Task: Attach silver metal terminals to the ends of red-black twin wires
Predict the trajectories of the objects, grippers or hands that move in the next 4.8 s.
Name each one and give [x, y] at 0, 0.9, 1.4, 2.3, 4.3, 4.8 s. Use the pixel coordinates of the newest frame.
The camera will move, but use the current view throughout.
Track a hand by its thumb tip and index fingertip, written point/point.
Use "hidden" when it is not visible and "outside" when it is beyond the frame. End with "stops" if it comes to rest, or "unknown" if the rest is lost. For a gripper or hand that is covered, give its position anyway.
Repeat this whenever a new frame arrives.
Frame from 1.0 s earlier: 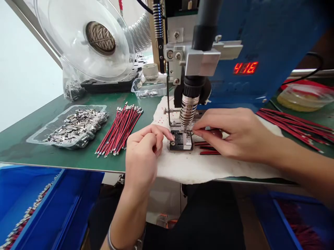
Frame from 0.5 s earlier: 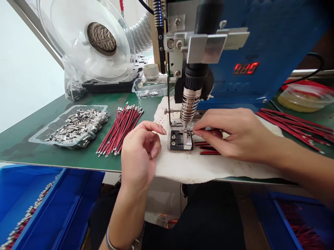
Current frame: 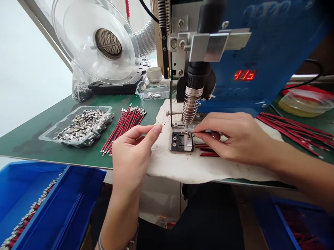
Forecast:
red-black twin wire with silver terminal: [211, 135] [222, 139] [200, 167] [122, 141] hidden hidden
left hand: [162, 125]/[158, 129] [175, 171]/[189, 193] [198, 155]/[203, 170] [131, 131]/[125, 146] [100, 127]/[94, 127] [102, 116]/[100, 113]
right hand: [201, 134]/[196, 138] [203, 137]/[204, 145] [207, 146]/[205, 153] [212, 145]/[212, 149] [206, 141]/[205, 144] [208, 140]/[207, 145]

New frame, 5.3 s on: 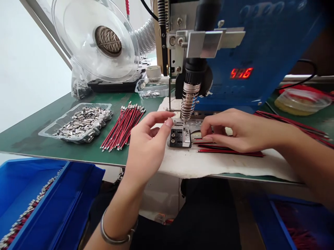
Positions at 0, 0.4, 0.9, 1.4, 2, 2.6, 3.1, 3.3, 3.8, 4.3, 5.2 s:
red-black twin wire: [214, 140] [210, 129] [210, 128] [211, 128] [210, 128] [210, 128] [210, 129] [210, 129] [209, 131] [209, 131] [209, 129]
small silver metal terminal: [173, 117] [177, 122] [180, 124] [182, 126] [182, 126] stops
left hand: [172, 120]/[172, 118] [180, 121]/[178, 123] [180, 125]/[177, 124] [183, 125]/[179, 128] [184, 126]/[180, 128] [180, 125]/[179, 127] stops
right hand: [205, 138]/[205, 142] [193, 128]/[193, 131] [193, 129]/[192, 134] [193, 128]/[196, 133] [193, 128]/[195, 133] [192, 130]/[194, 134] [193, 130]/[195, 135] [194, 129]/[196, 135] [195, 131]/[194, 134] [197, 131]/[196, 136] [194, 128]/[191, 133]

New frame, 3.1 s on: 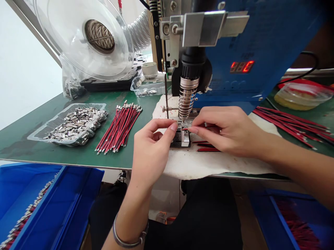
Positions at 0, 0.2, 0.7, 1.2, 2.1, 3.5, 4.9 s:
right hand: [192, 129]/[195, 135] [193, 128]/[195, 134] [195, 130]/[193, 133] [196, 131]/[196, 135] [193, 127]/[190, 133] stops

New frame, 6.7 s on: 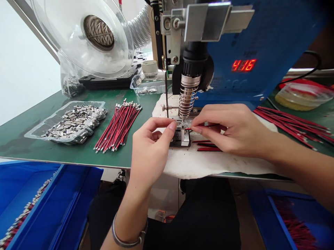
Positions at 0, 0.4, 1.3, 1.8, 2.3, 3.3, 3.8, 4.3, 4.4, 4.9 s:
red-black twin wire: [211, 126] [211, 126] [212, 128] [212, 129] [212, 128] [212, 129] [212, 126] [212, 126] [215, 122] [215, 119]
right hand: [197, 127]/[193, 133] [196, 126]/[191, 130] [196, 129]/[189, 132] [197, 128]/[191, 134] [199, 127]/[193, 135] [192, 131]/[194, 138] [192, 126]/[192, 131] [195, 128]/[193, 133] [197, 126]/[197, 131] [192, 122]/[194, 128]

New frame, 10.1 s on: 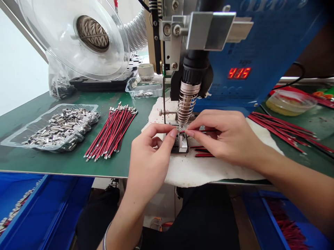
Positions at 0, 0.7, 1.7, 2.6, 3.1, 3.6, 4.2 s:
left hand: [177, 129]/[176, 134] [177, 130]/[175, 136] [177, 129]/[175, 134] [169, 125]/[170, 144] stops

